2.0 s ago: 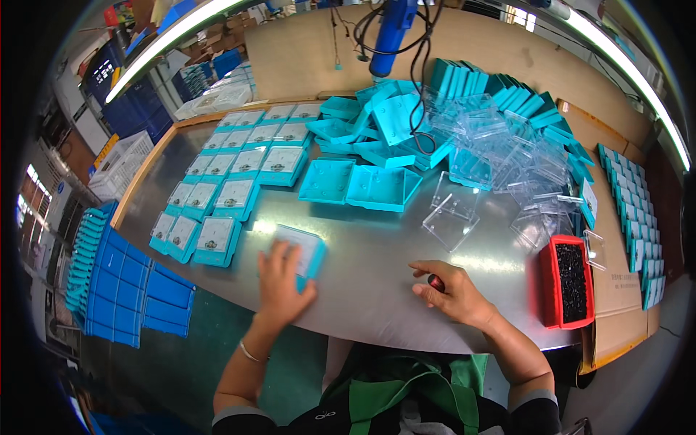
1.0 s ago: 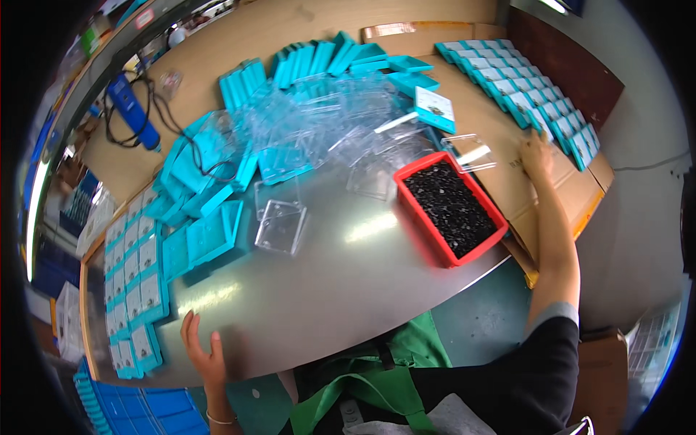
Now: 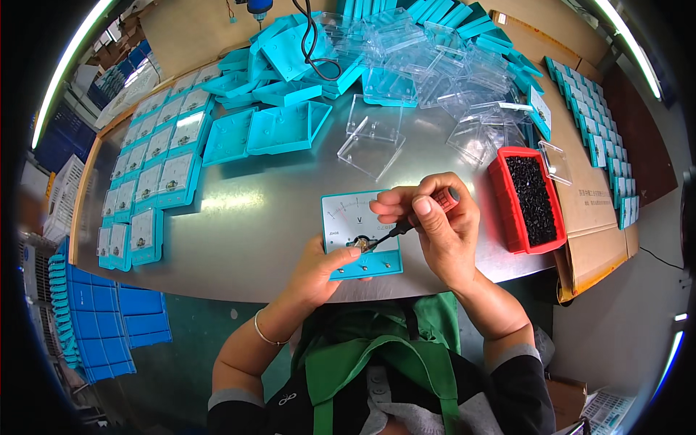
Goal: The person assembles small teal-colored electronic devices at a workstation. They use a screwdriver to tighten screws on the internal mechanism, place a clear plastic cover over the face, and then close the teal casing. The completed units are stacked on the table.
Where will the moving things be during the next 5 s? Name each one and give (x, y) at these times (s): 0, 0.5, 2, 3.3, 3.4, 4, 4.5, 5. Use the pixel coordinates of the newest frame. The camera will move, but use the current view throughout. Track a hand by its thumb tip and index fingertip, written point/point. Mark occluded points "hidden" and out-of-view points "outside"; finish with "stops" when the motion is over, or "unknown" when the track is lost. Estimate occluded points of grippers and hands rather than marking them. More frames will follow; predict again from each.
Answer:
red-handled screwdriver: (411, 221) (420, 223) hidden (451, 232) (450, 232) (447, 245) (416, 242) (373, 278)
teal voltmeter: (361, 234) (367, 234) (346, 189) (357, 180) (358, 180) (367, 189) (279, 206) (279, 206)
clear plastic cover: (371, 150) (371, 150) (371, 150) (384, 212) (384, 212) (389, 225) (355, 254) (311, 283)
left hand: (357, 249)/(362, 231) (360, 256)/(358, 235) (339, 200)/(338, 179) (358, 188)/(360, 175) (358, 188)/(360, 175) (367, 201)/(369, 186) (236, 236)/(227, 221) (330, 320)/(323, 308)
right hand: (425, 197)/(420, 196) (435, 188)/(426, 188) (529, 209)/(531, 204) (428, 251)/(413, 232) (427, 251)/(413, 232) (441, 243)/(431, 227) (384, 251)/(388, 250) (351, 282)/(339, 269)

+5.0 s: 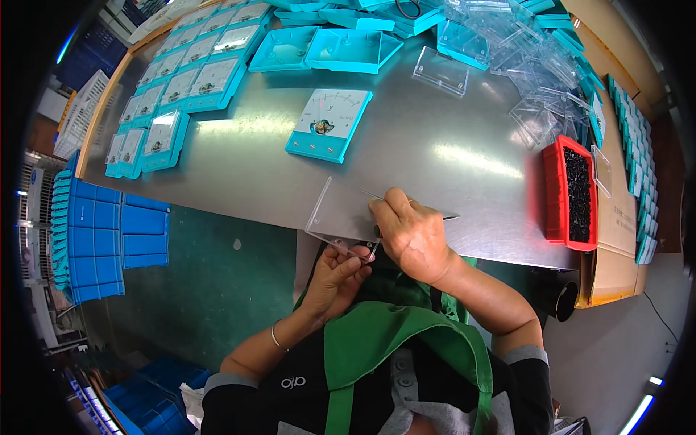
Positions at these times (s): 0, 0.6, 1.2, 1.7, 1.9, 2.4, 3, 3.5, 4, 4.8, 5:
red-handled screwdriver: (413, 225) (411, 229) (477, 176) (494, 207) (475, 207) (463, 212) (450, 202) (500, 173) (517, 186) (490, 170) (481, 176)
teal voltmeter: (328, 124) (328, 124) (328, 124) (328, 124) (328, 124) (328, 124) (328, 124) (328, 124) (337, 125) (410, 152) (415, 163)
clear plastic cover: (346, 215) (341, 215) (422, 187) (444, 184) (445, 186) (443, 185) (440, 186) (450, 179) (450, 179) (452, 136) (437, 150)
left hand: (354, 262)/(349, 247) (350, 262)/(347, 244) (348, 282)/(340, 278) (417, 237)/(429, 220) (410, 231)/(426, 219) (411, 233)/(422, 221) (414, 236)/(419, 227) (309, 172)/(307, 153) (311, 141)/(292, 114) (383, 153)/(386, 154) (387, 171)/(396, 164)
right hand: (388, 224)/(379, 207) (382, 223)/(383, 221) (451, 181)/(445, 160) (475, 206)/(475, 199) (459, 209)/(459, 201) (455, 220)/(455, 212) (447, 215)/(448, 205) (465, 184)/(464, 158) (482, 175)/(484, 152) (454, 183)/(466, 132) (444, 198)/(455, 141)

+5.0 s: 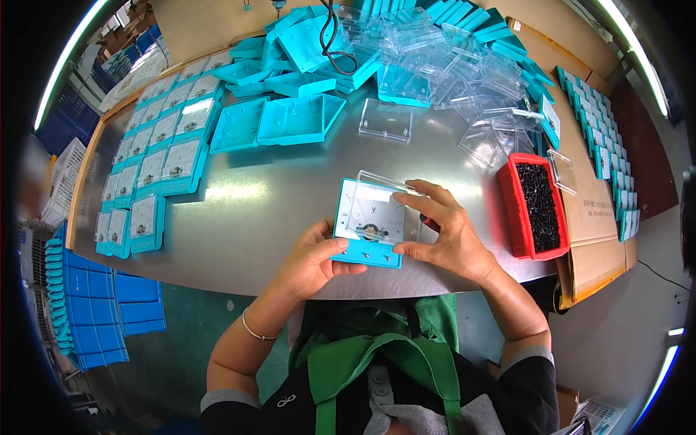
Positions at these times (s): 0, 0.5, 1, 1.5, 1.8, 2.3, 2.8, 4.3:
red-handled screwdriver: (432, 223) (430, 234) (450, 258) (431, 251) (426, 252) (420, 254) (452, 216) (392, 201)
teal voltmeter: (370, 223) (383, 235) (383, 234) (375, 233) (369, 234) (364, 233) (376, 254) (293, 235)
clear plastic cover: (386, 209) (386, 224) (385, 224) (376, 224) (370, 224) (364, 223) (381, 245) hidden
teal back casing: (299, 120) (299, 120) (299, 120) (299, 120) (299, 120) (299, 120) (299, 120) (362, 155)
left hand: (345, 236)/(354, 225) (356, 246)/(368, 237) (357, 249)/(364, 230) (351, 245)/(357, 227) (344, 248)/(351, 229) (343, 249)/(345, 215) (353, 273)/(345, 224) (269, 239)/(272, 187)
right hand: (400, 251)/(402, 197) (401, 261)/(400, 212) (412, 254)/(411, 234) (399, 255)/(400, 257) (394, 255)/(397, 259) (390, 259)/(394, 230) (410, 225)/(405, 207) (352, 181)/(352, 189)

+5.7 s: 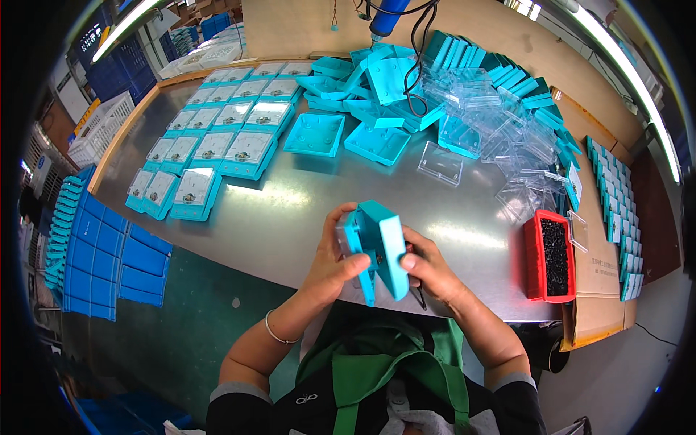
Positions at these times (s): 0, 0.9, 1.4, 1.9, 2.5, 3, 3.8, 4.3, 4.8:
red-handled screwdriver: (414, 277) (354, 251) (291, 156) hidden hidden hidden (235, 125) (350, 161) hidden
teal voltmeter: (196, 192) (196, 192) (196, 192) (191, 196) (154, 186) (149, 180) (137, 172) (138, 170) hidden
teal voltmeter: (357, 256) (284, 230) (233, 210) (221, 202) (184, 202) (179, 195) (169, 189) (154, 180) hidden
clear plastic cover: (345, 239) (281, 237) (237, 204) hidden hidden hidden hidden hidden hidden
teal back casing: (384, 248) (287, 215) (224, 220) hidden hidden hidden hidden hidden hidden
teal voltmeter: (161, 194) (161, 194) (161, 194) (161, 194) (135, 182) (132, 182) (125, 177) hidden hidden
teal voltmeter: (248, 152) (248, 152) (248, 152) (248, 152) (207, 157) (199, 152) (187, 148) (177, 143) hidden
teal voltmeter: (269, 116) (269, 116) (269, 116) (269, 116) (269, 116) (269, 116) (206, 117) (201, 112) hidden
teal voltmeter: (281, 90) (281, 90) (281, 90) (291, 98) (243, 99) (223, 97) (223, 92) hidden hidden
teal voltmeter: (296, 70) (296, 70) (296, 70) (298, 73) (254, 75) (235, 75) (235, 75) hidden hidden
left hand: (368, 261)/(352, 204) (335, 246)/(271, 206) (263, 252)/(257, 213) (267, 195)/(262, 162) (212, 198)/(215, 167) (205, 184)/(208, 157) (185, 176)/(190, 151) (200, 181)/(197, 145) (368, 263)/(387, 237)
right hand: (396, 264)/(385, 223) (308, 260)/(324, 223) (267, 168)/(281, 153) (282, 86)/(302, 73) (236, 92)/(257, 80) (237, 91)/(251, 71) (214, 130)/(225, 107) (337, 168)/(334, 150) (589, 225)/(597, 218)

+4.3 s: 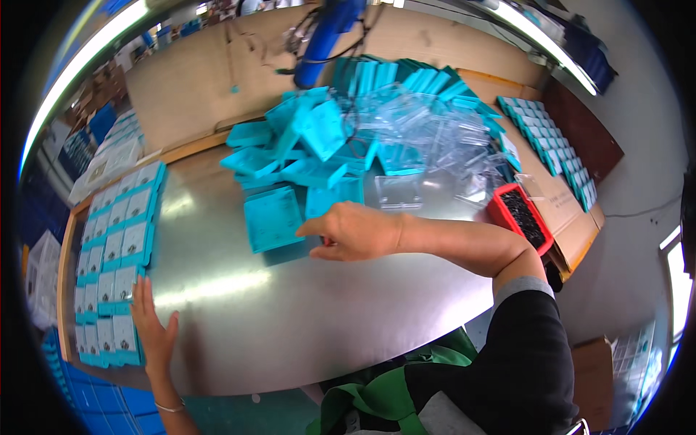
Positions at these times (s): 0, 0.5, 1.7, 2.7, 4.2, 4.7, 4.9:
red-handled screwdriver: (328, 240) hidden hidden hidden (462, 258) (463, 260) (446, 255)
teal voltmeter: hidden (557, 163) (534, 166) (393, 282) (430, 280) stops
left hand: (172, 318)/(150, 282) (381, 316)/(385, 287) (393, 306)/(395, 278) (382, 280)/(396, 262) (422, 291)/(415, 280) (426, 306)/(417, 289) (424, 300)/(415, 283)
right hand: (320, 254)/(305, 236) (536, 176)/(541, 166) (531, 182)/(542, 178) (435, 282)/(425, 267) (454, 259)/(463, 242) (462, 229)/(455, 227) (435, 266)/(427, 239)

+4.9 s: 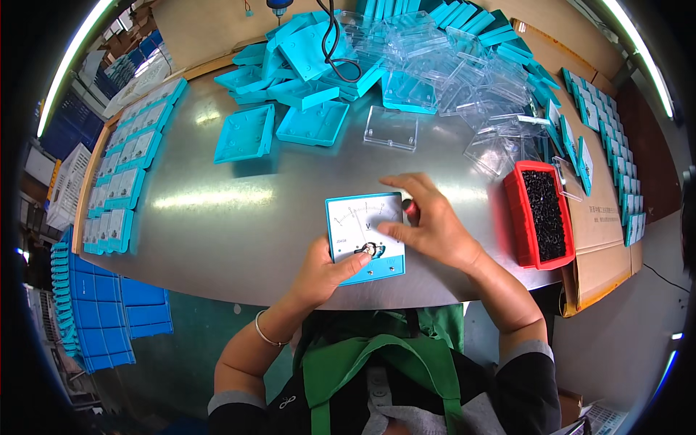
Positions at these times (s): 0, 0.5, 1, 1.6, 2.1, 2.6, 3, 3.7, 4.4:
red-handled screwdriver: (411, 209) (419, 164) (438, 241) (443, 227) (448, 215) (411, 221) (408, 222) (406, 204) (417, 193)
clear plastic cover: (390, 128) (390, 127) (399, 187) (388, 204) (388, 204) (381, 202) (381, 202) (377, 208) (381, 209)
teal voltmeter: (367, 237) (332, 219) (320, 198) (368, 191) (362, 166) (353, 172) (350, 173) (341, 173) (349, 174)
left hand: (367, 254)/(370, 232) (337, 244)/(335, 220) (323, 218)/(320, 192) (369, 205)/(370, 183) (356, 175)/(362, 164) (350, 179)/(355, 166) (345, 179)/(351, 168) (333, 179)/(345, 168) (353, 180)/(351, 166)
right hand: (392, 217)/(393, 183) (403, 174)/(400, 149) (415, 204)/(412, 210) (544, 220)/(545, 216) (444, 217)/(441, 211) (405, 227)/(398, 218) (399, 225)/(395, 222) (393, 225)/(391, 215) (406, 180)/(398, 169)

